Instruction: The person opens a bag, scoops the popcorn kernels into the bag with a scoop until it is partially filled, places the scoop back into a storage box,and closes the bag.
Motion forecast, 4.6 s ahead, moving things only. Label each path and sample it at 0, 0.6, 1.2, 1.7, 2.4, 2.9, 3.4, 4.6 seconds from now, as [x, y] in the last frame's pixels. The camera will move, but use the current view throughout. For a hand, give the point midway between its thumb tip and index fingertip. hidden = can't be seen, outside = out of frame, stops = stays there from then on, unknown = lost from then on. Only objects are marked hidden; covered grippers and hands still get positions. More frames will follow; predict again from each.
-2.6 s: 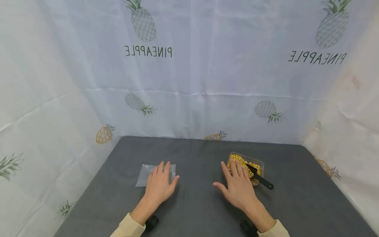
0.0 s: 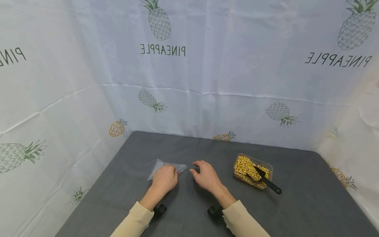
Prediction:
clear plastic zip bag: [165, 168] [178, 165] [182, 166] [182, 167] [188, 169] [189, 177] [193, 176] [206, 182]
left hand: [174, 176] [180, 170] [182, 171] [184, 172] [189, 172] [192, 173] [195, 171] [209, 175]
right hand: [191, 169] [190, 165] [190, 165] [190, 164] [192, 165] [193, 166] [197, 165] [212, 174]

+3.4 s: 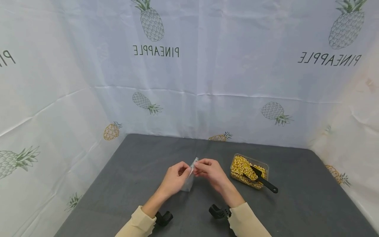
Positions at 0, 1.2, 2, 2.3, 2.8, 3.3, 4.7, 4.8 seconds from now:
clear plastic zip bag: [189, 178] [203, 184] [207, 177] [208, 178] [210, 179] [209, 175] [213, 172] [213, 171]
left hand: [191, 173] [205, 176] [209, 166] [210, 168] [209, 168] [208, 166] [218, 165] [220, 168]
right hand: [193, 167] [209, 175] [216, 166] [217, 167] [217, 168] [221, 168] [227, 167] [226, 167]

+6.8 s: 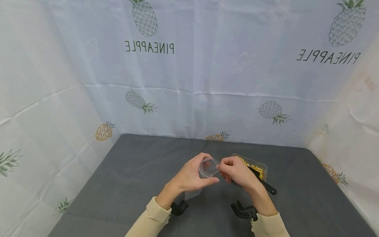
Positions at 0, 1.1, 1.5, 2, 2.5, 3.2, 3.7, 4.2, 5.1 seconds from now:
left hand: [216, 172] [213, 170] [216, 169] [215, 170] [214, 169] [215, 172] [214, 174] [213, 177] [211, 180]
right hand: [222, 173] [222, 171] [222, 171] [223, 171] [223, 170] [223, 172] [229, 177] [241, 178] [260, 186]

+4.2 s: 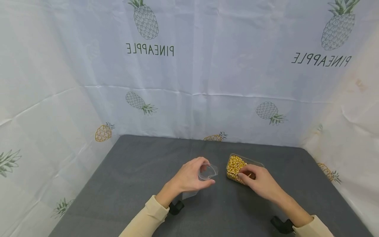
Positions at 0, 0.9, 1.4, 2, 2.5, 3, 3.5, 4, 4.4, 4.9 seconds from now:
black plastic scoop: [252, 175] [255, 177] [256, 174] [257, 173] [260, 174] [260, 173] [254, 169] [244, 166] [237, 164] [230, 164]
right hand: [239, 176] [258, 184] [260, 180] [261, 179] [266, 179] [266, 178] [260, 173] [250, 170] [244, 169] [237, 168]

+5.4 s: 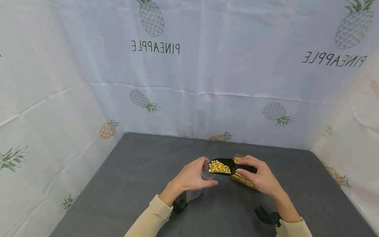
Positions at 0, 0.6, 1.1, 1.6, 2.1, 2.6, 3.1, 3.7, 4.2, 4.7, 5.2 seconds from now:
black plastic scoop: [232, 167] [229, 169] [228, 171] [228, 172] stops
left hand: [214, 174] [214, 175] [216, 180] [216, 181] [216, 181] [217, 181] [218, 180] [218, 180] [218, 180] [218, 181] [219, 183]
right hand: [236, 169] [233, 171] [232, 173] [232, 174] [233, 174] [232, 175] [232, 176] stops

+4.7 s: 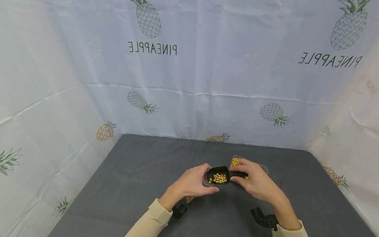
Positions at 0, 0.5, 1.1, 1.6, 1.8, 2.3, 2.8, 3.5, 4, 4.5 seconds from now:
black plastic scoop: [226, 174] [226, 175] [226, 175] [227, 174] [229, 173] [237, 171] [246, 172] [264, 175] [268, 175] [267, 176]
left hand: [216, 182] [217, 184] [216, 184] [217, 183] [217, 182] [215, 178] [213, 176] stops
right hand: [230, 179] [229, 179] [228, 179] [230, 178] [232, 177] [242, 173] [252, 174] [269, 179] [275, 179] [272, 179]

